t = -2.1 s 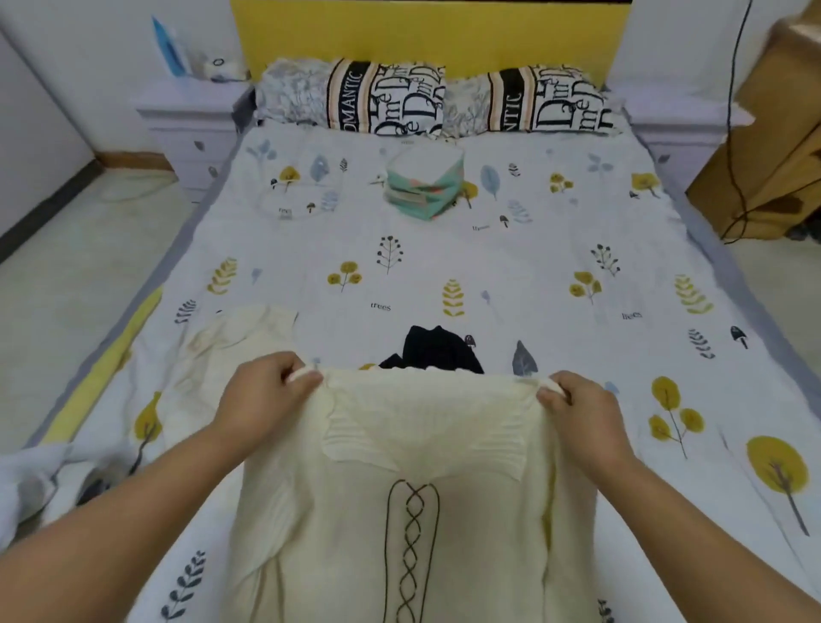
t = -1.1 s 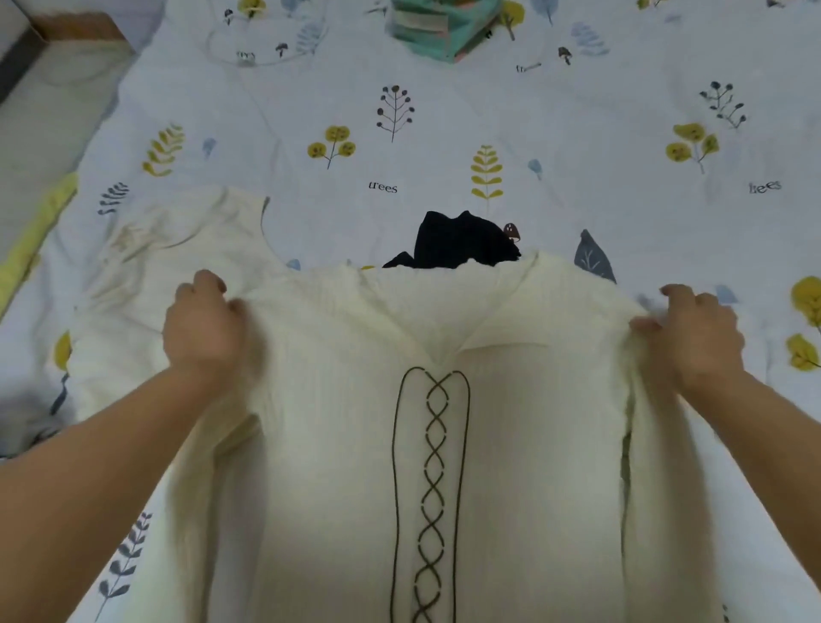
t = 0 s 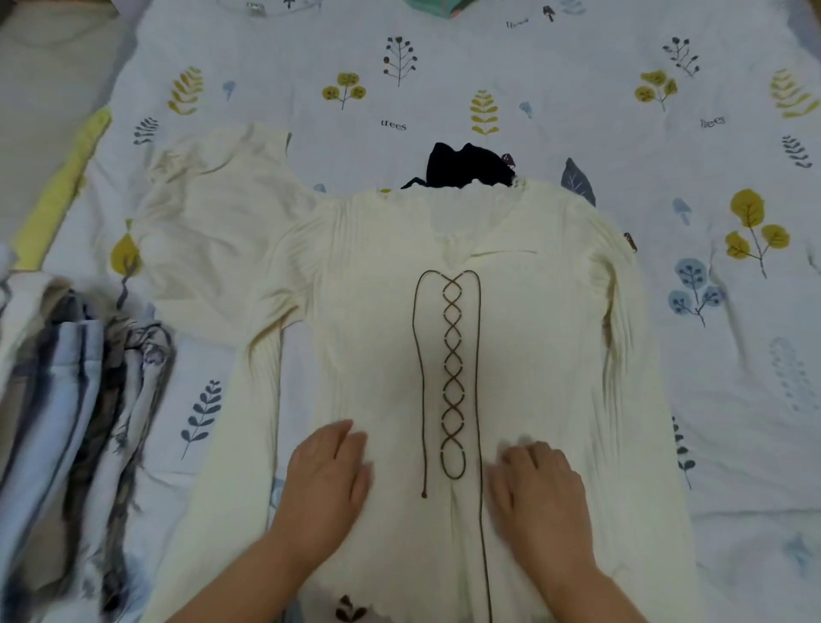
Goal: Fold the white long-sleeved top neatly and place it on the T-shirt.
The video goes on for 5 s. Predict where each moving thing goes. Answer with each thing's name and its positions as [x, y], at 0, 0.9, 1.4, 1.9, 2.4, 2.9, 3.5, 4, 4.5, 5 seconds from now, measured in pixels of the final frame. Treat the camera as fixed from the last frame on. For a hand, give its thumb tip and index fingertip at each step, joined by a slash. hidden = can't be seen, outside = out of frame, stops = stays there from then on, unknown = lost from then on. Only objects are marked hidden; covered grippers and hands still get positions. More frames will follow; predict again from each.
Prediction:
cream long-sleeved lace-up top: [452, 398] [452, 393] [462, 377] [470, 375] [463, 366] [470, 369] [467, 385] [496, 375] [456, 382] [459, 380]
left hand: [370, 455]/[356, 457] [258, 419]/[260, 391] [400, 327]/[420, 319] [390, 248]/[392, 249] [330, 219]/[320, 217] [480, 370]/[467, 322] [491, 379]/[495, 326] [553, 315]/[594, 361] [454, 407]/[457, 402] [420, 364]/[424, 378]
right hand: [486, 469]/[498, 480] [460, 381]/[463, 358] [498, 388]/[511, 383] [538, 426]/[561, 368] [556, 447]/[541, 438] [494, 425]/[508, 398] [654, 441]/[660, 440] [614, 339]/[617, 340] [490, 451]/[498, 408] [396, 515]/[403, 461]

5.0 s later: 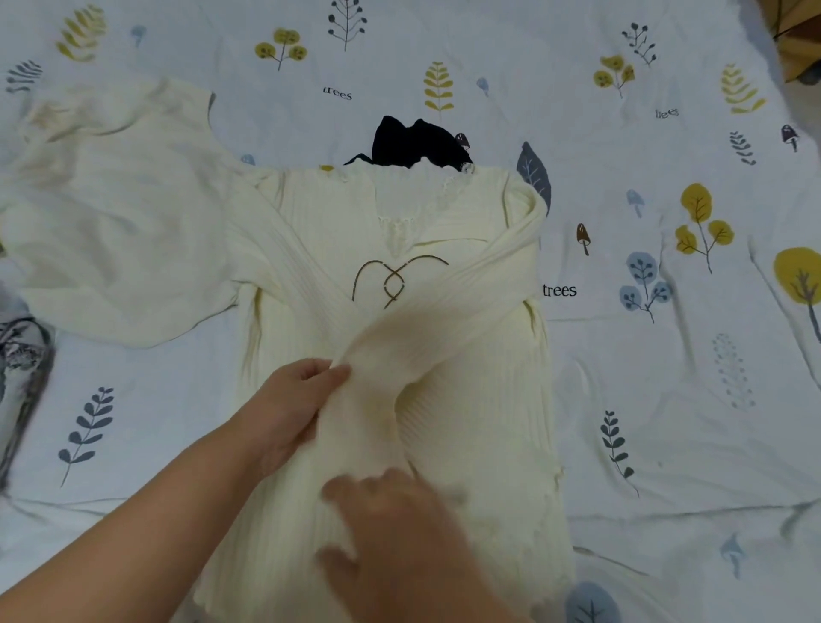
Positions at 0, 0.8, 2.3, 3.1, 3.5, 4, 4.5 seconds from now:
cream long-sleeved lace-up top: [395, 385] [400, 367] [389, 406] [402, 304] [399, 297] [401, 257] [397, 258]
left hand: [353, 366]/[359, 382] [306, 404]/[312, 400] [205, 589]/[265, 504] [243, 244]/[234, 268] [287, 266]/[272, 271] [295, 182]/[245, 142] [368, 287]/[355, 245]
right hand: [309, 554]/[324, 484] [520, 223]/[516, 221] [556, 591]/[518, 512] [564, 280]/[553, 288] [496, 311]/[509, 285] [501, 208]/[548, 164] [423, 281]/[440, 233]

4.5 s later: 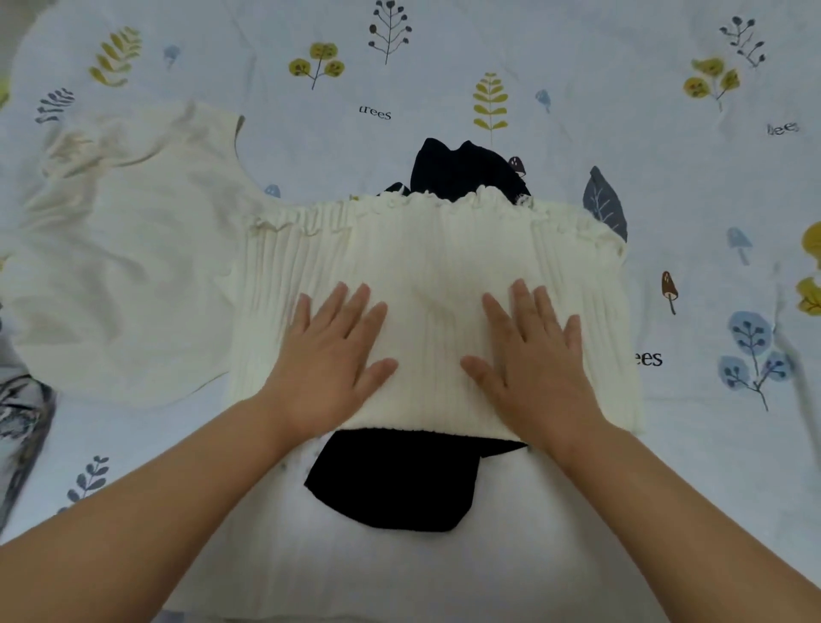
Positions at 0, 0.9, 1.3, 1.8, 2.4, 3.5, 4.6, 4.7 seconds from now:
cream long-sleeved lace-up top: [434, 319] [410, 479] [418, 474] [416, 468] [324, 543] [280, 473] hidden hidden
left hand: [396, 357]/[385, 296] outside/[337, 570] [433, 440]/[423, 368] [464, 462]/[441, 386] [383, 395]/[450, 394] [270, 488]/[243, 402] unknown
right hand: [464, 354]/[487, 286] outside/[435, 513] [614, 420]/[630, 466] [571, 469]/[581, 477] [432, 558]/[425, 470] [293, 521]/[343, 440] unknown

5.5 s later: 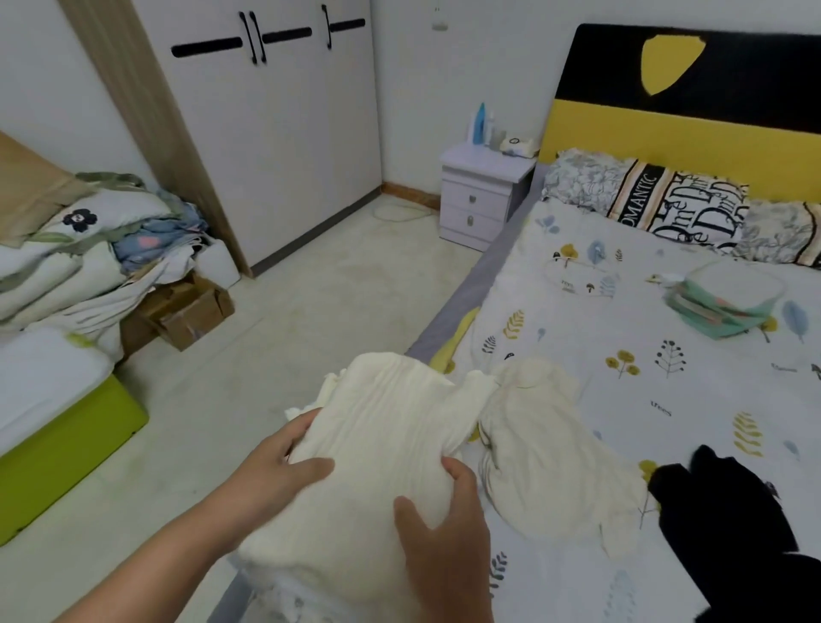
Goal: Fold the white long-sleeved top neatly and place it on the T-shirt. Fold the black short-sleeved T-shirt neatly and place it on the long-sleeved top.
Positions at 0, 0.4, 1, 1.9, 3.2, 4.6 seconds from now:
cream long-sleeved lace-up top: [369, 475] [335, 474] [332, 478] [601, 543] stops
black short-sleeved T-shirt: [738, 546] [738, 546] [738, 546] [738, 546] [749, 594] hidden
left hand: [334, 460]/[340, 410] [312, 484]/[308, 448] [329, 525]/[326, 464] [528, 537]/[530, 518] [723, 554]/[684, 523] unknown
right hand: [395, 501]/[434, 452] [373, 506]/[421, 483] [336, 563]/[368, 549] [568, 592]/[554, 563] outside/[745, 591] unknown

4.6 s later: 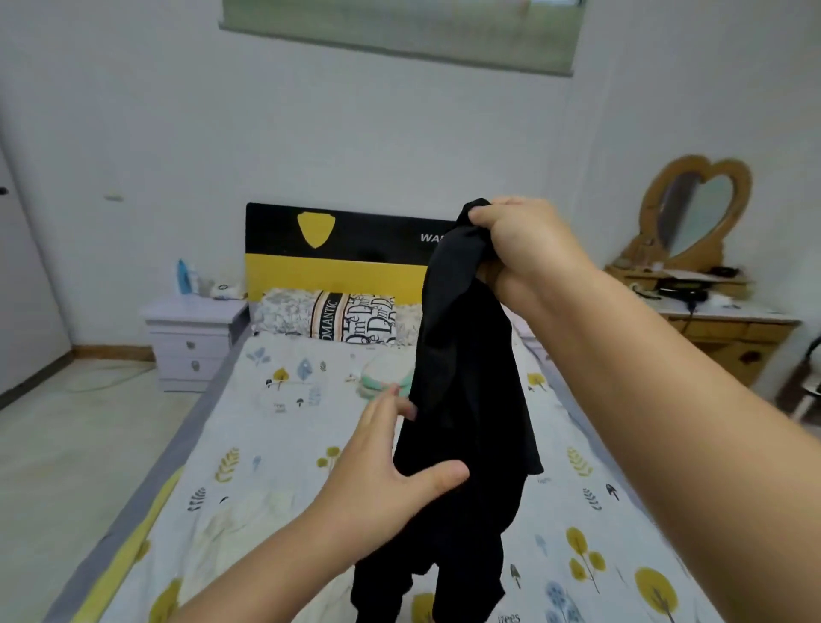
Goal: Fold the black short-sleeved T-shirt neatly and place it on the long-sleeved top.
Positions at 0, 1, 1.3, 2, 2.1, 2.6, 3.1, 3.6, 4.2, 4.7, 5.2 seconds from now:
black short-sleeved T-shirt: [462, 424] [376, 463] [394, 482] [424, 473] [409, 472] [377, 535] [384, 465] [391, 516] [411, 509] [415, 498] [442, 389]
left hand: [461, 464]/[431, 403] [398, 299]/[402, 322] [395, 373]/[369, 349] [325, 350]/[342, 338] [346, 339]/[356, 336] [299, 368]/[329, 376] [287, 313]/[301, 300] [226, 377]/[261, 363] [248, 413]/[257, 425] [303, 375]/[305, 394] [340, 316]/[349, 301]
right hand: [464, 224]/[476, 218] [413, 415]/[402, 407] [474, 308]/[475, 319] [506, 333]/[521, 349] [492, 392]/[520, 398] [525, 503]/[525, 508] [533, 526]/[535, 526] [543, 501]/[526, 487] [595, 458]/[592, 468] [570, 421]/[570, 443] [588, 330]/[583, 325]

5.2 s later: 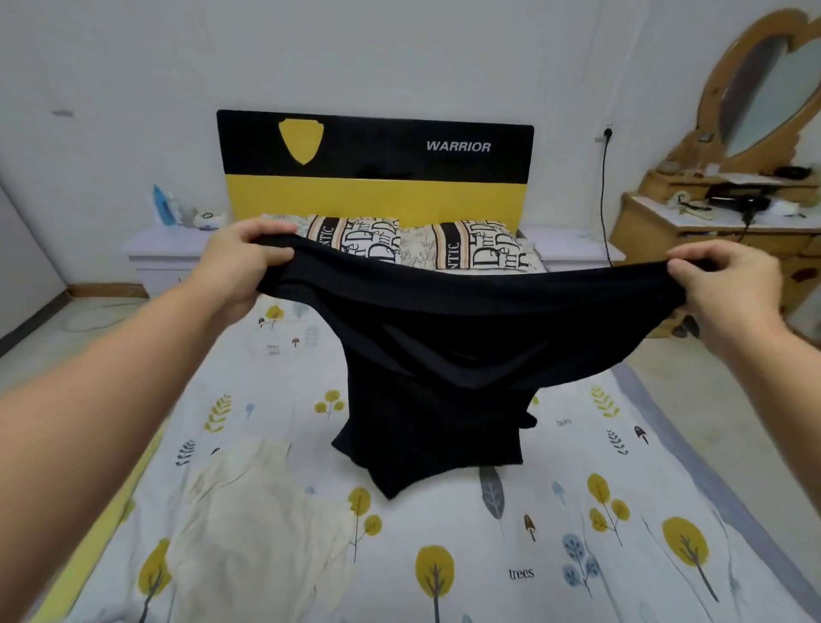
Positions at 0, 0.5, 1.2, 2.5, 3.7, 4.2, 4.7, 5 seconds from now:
black short-sleeved T-shirt: [443, 353] [443, 542] outside outside [424, 599] [418, 587] [417, 596] [414, 583]
left hand: [291, 252]/[299, 228] [297, 471]/[307, 445] outside outside/[378, 617] [336, 494]/[330, 496] [400, 521]/[402, 533] [367, 479]/[364, 483] [361, 463]/[351, 449]
right hand: [665, 261]/[658, 253] [601, 512]/[593, 505] outside outside/[469, 618] [529, 519]/[528, 536] [458, 521]/[451, 519] [474, 498]/[474, 490] [478, 474]/[488, 456]

